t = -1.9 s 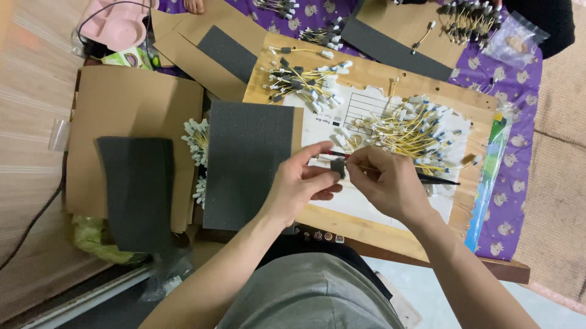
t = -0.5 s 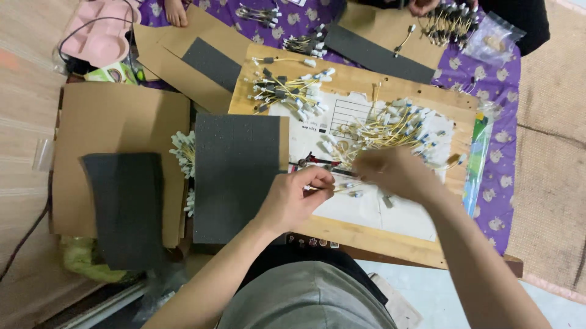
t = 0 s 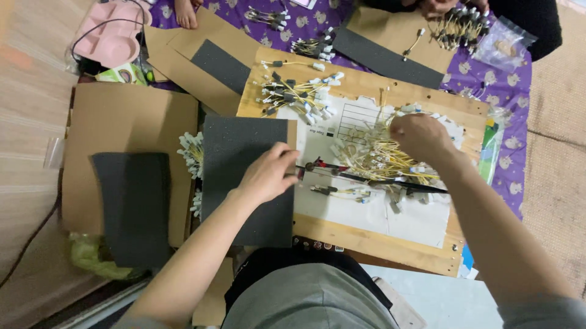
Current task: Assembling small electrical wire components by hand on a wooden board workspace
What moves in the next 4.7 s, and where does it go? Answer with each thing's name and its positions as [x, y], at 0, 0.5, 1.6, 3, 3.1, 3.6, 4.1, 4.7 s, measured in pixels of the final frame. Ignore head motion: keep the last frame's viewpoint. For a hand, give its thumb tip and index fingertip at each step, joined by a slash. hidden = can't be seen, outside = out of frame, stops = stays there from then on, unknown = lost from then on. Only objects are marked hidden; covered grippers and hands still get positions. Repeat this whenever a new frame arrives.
yellow wire with white connectors: hidden [418, 114] [328, 164] [344, 173] [344, 178] [344, 182] [345, 187] [352, 194]
small dark foam piece: hidden [292, 181] [301, 163] [332, 172] [331, 167] [334, 183] [335, 183] [330, 193]
left hand: [294, 182]/[297, 160] [287, 194]/[287, 179] [295, 170]/[288, 168] [318, 173]/[333, 187] [307, 158]/[336, 173] [336, 194]/[330, 165] [334, 194]/[329, 145] [340, 196]/[345, 185]
right hand: [394, 134]/[392, 133] [426, 109]/[424, 105] [329, 163]/[330, 160] [341, 168]/[341, 166] [340, 183]/[341, 177] [348, 184]/[348, 177] [346, 189]/[349, 188] [375, 171]/[372, 176]

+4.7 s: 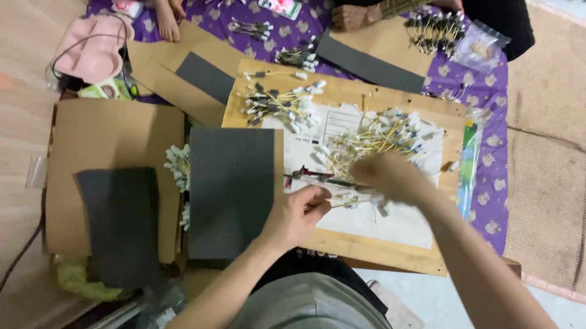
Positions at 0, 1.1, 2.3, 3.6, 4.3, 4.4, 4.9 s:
yellow wire with white connectors: [339, 204] [325, 207] hidden hidden hidden hidden hidden
yellow wire with white connectors: hidden [345, 168] [321, 175] [322, 189] [323, 208] [325, 210] [328, 199]
small dark foam piece: hidden hidden [307, 179] [309, 188] [316, 206] [319, 208] [315, 196]
left hand: [328, 206]/[332, 195] [283, 220]/[281, 207] [317, 179]/[311, 181] [313, 196]/[299, 158] [320, 221]/[314, 171] [321, 219]/[321, 178] [312, 202]/[316, 195]
right hand: [360, 179]/[359, 184] [349, 172]/[342, 164] [325, 181]/[320, 170] [323, 193]/[321, 186] [327, 209]/[329, 213] [327, 209]/[328, 216] [336, 138]/[333, 134]

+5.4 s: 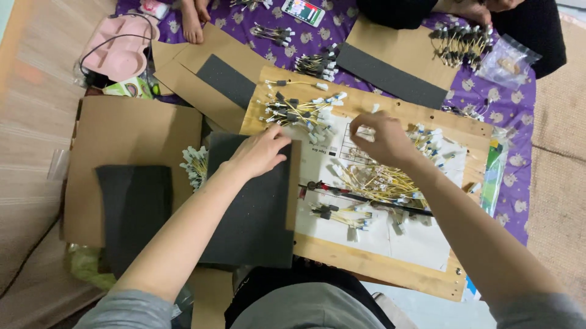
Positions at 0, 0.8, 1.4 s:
yellow wire with white connectors: [364, 133] [334, 191] [340, 188]
small dark foam piece: hidden [285, 151] [314, 197]
left hand: [283, 158]/[288, 143] [285, 160]/[287, 147] [311, 212]/[309, 200]
right hand: [352, 140]/[349, 133] [336, 191]/[331, 188] [344, 194]/[341, 186]

